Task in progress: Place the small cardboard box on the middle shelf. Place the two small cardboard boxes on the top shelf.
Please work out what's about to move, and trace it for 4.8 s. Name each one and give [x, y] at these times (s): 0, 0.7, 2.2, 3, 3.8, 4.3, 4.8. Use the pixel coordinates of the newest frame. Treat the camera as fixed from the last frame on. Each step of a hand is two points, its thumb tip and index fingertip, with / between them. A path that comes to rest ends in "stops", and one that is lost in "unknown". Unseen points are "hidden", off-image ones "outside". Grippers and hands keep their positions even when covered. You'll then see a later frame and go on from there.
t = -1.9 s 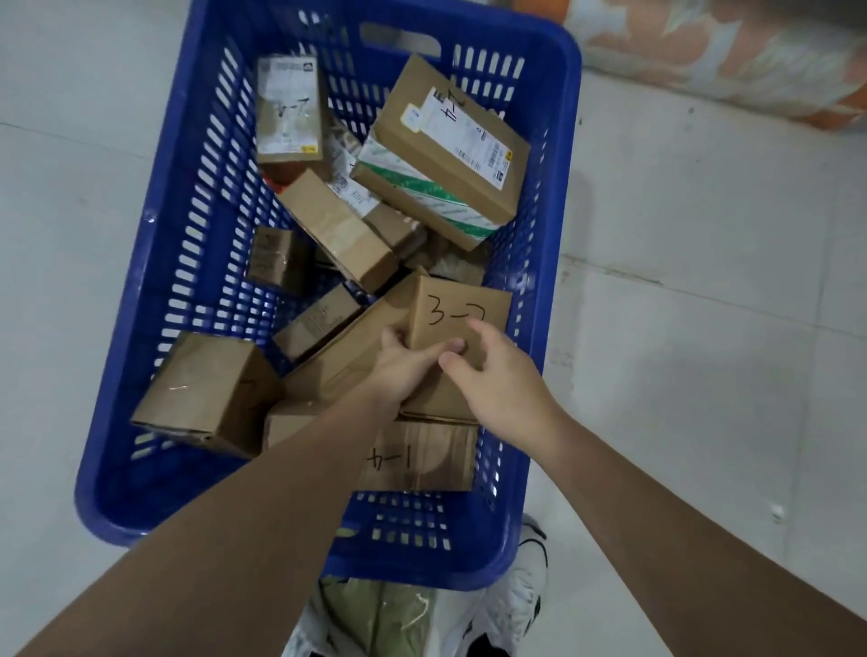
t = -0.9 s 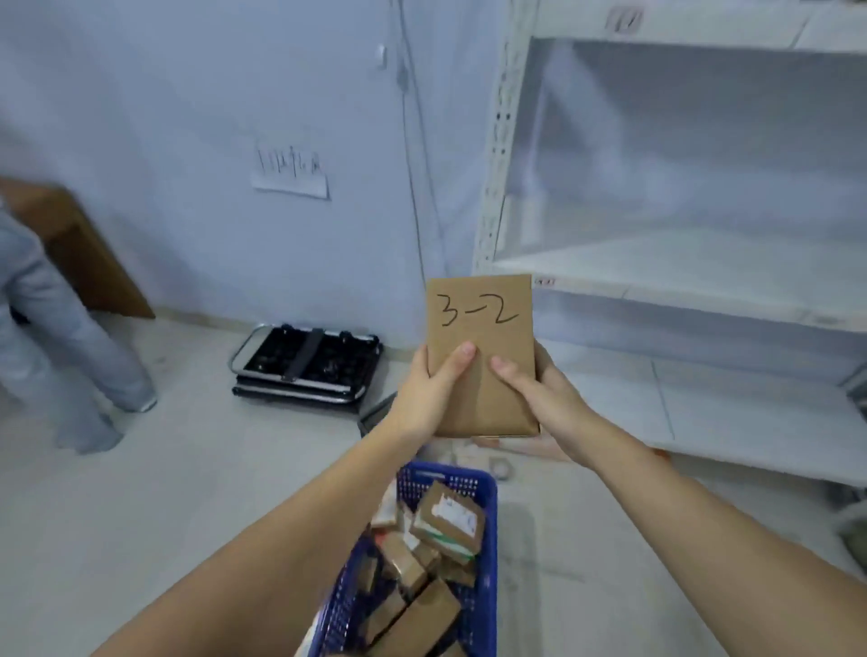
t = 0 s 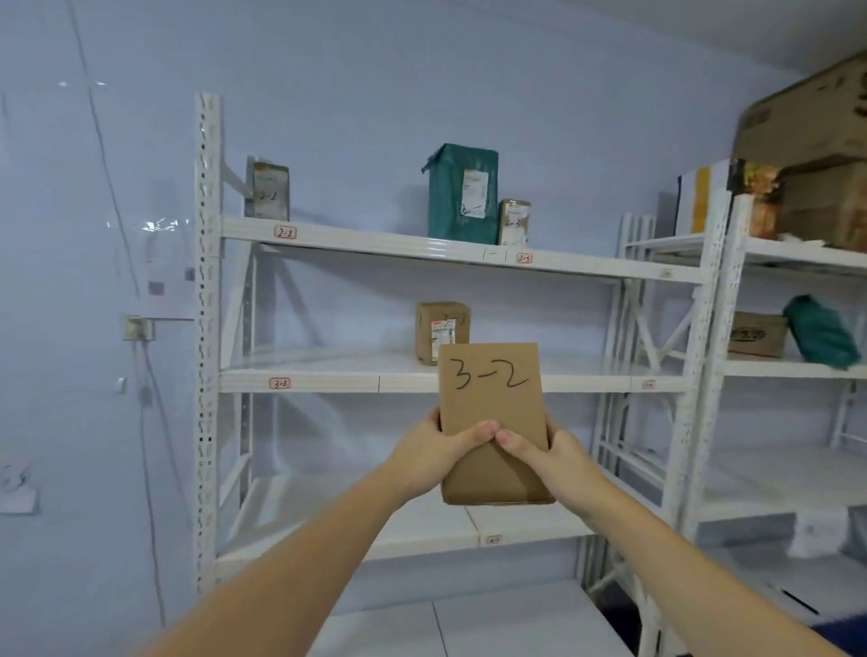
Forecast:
plain cardboard box marked 3-2: [494, 423] [470, 362] [275, 326] [293, 319] [293, 319] hidden hidden
left hand: [494, 424]/[471, 409] [469, 364]/[450, 350] [270, 330]/[256, 326] [286, 368]/[272, 346] [198, 623]/[143, 586] outside outside
right hand: [492, 433]/[501, 408] [471, 370]/[477, 348] [279, 345]/[290, 329] [307, 361]/[298, 345] [238, 609]/[203, 563] outside outside

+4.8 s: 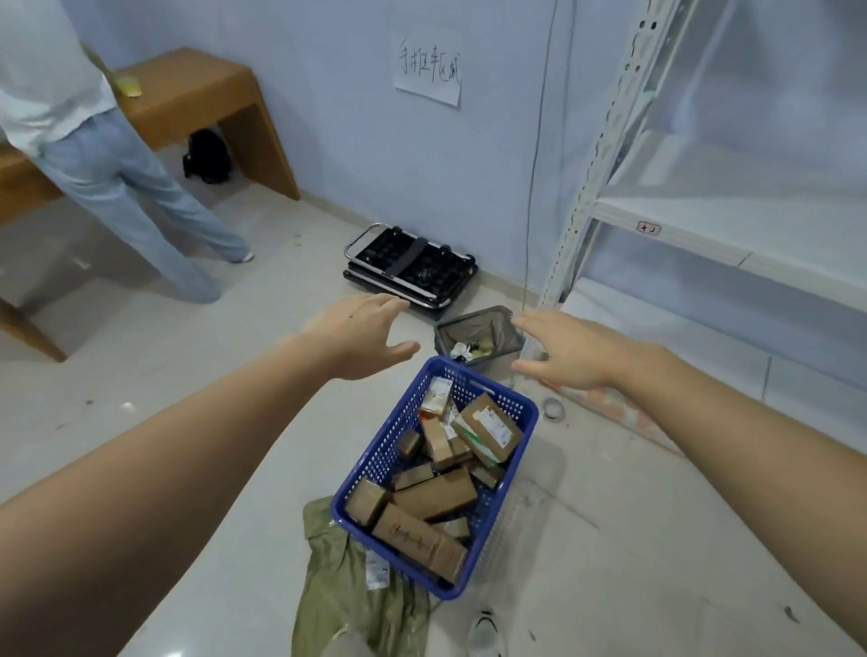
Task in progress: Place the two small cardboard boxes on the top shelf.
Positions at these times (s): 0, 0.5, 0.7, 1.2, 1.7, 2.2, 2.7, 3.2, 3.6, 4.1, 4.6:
small white-labelled box marked 2-4: [436, 397] [436, 397] [436, 397] [436, 397] [440, 393] [440, 392] [436, 400] [444, 385] [463, 259] outside outside
small box with red-yellow label marked 2-3: [436, 440] [436, 440] [436, 440] [436, 440] [438, 438] [459, 426] [475, 436] [494, 411] [544, 271] outside hidden
left hand: [419, 343]/[405, 299] [394, 321]/[397, 298] [401, 344]/[398, 329] [424, 416]/[422, 407] [447, 411]/[430, 391] [441, 402]/[432, 374] [432, 393]/[427, 374] [434, 372]/[435, 362] [459, 222]/[471, 239] outside unknown
right hand: [511, 363]/[513, 315] [462, 372]/[479, 362] [451, 398]/[464, 392] [448, 439]/[459, 425] [428, 452]/[449, 435] [459, 431]/[475, 425] [480, 427]/[499, 423] [500, 393]/[508, 391] [547, 233]/[571, 239] outside unknown

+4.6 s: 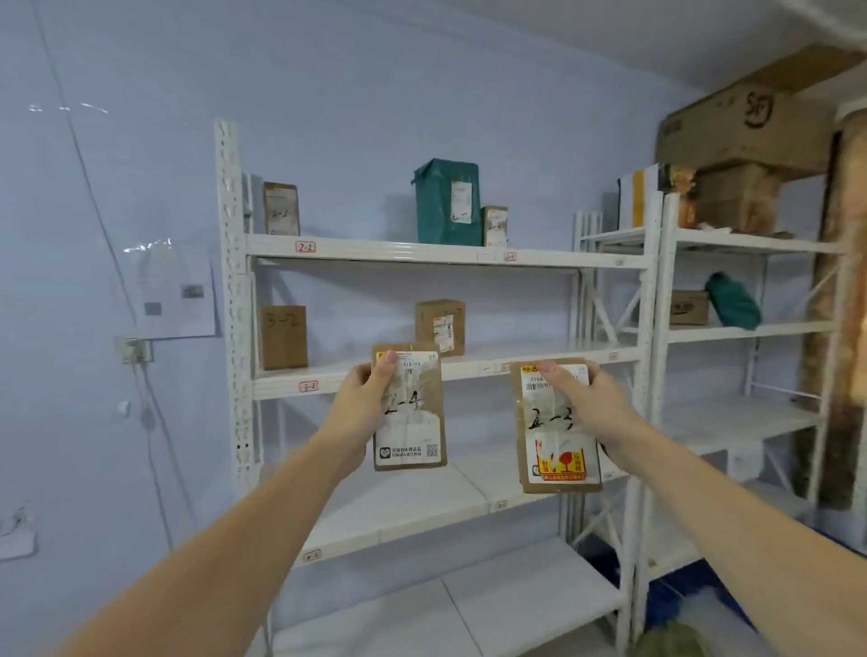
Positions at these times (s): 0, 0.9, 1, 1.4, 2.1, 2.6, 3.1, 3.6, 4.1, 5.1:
small white-labelled box marked 2-4: [408, 406] [566, 331] [569, 324] [574, 300] [523, 237] [508, 211] [498, 212] [533, 217] [601, 218] [586, 229]
small box with red-yellow label marked 2-3: [557, 425] [682, 333] [675, 326] [662, 305] [587, 228] [538, 222] [521, 223] [515, 222] stops
left hand: [397, 353]/[398, 372] [573, 288]/[560, 305] [575, 284]/[566, 299] [585, 266]/[573, 280] [548, 217]/[539, 227] [534, 196]/[533, 210] [524, 199]/[522, 209] [563, 203]/[558, 216] [632, 230]/[625, 227] [598, 241]/[581, 239]
right hand: [539, 363]/[548, 369] [672, 287]/[667, 295] [667, 282]/[662, 291] [659, 271]/[655, 277] [597, 205]/[589, 212] [542, 202]/[540, 212] [525, 205]/[524, 217] [572, 204]/[561, 205] [630, 221]/[619, 218] [608, 244]/[614, 239]

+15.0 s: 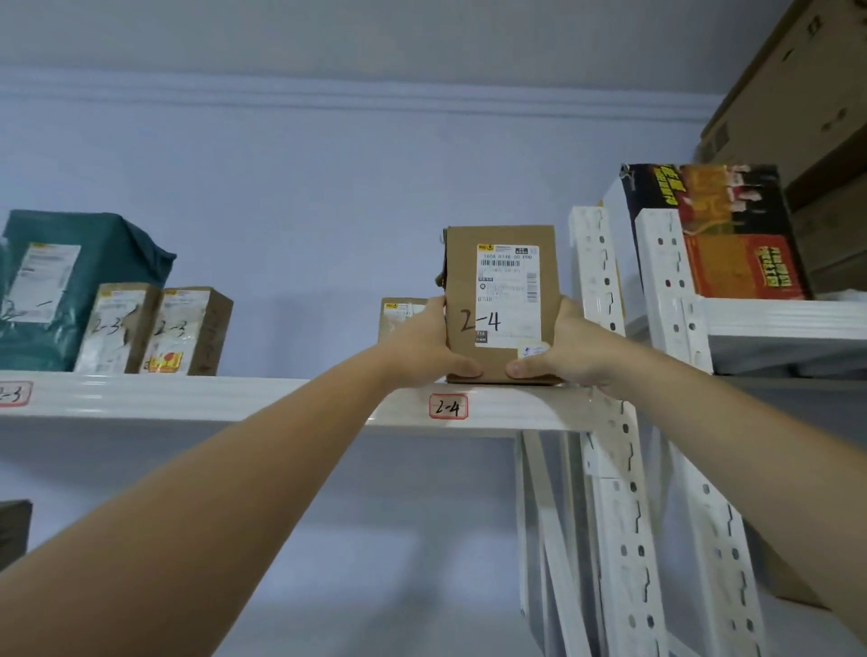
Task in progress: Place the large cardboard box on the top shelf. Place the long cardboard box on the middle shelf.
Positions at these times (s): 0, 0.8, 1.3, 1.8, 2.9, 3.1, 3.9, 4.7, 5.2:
large green-taped box marked 2-4: [501, 303] [478, 321] [483, 310] [479, 344] hidden hidden hidden hidden hidden
left hand: [478, 375]/[470, 322] [429, 357]/[431, 348] [431, 334]/[401, 350] outside unknown
right hand: [497, 376]/[548, 304] [492, 375]/[532, 337] [481, 301]/[499, 276] outside/[19, 564] unknown

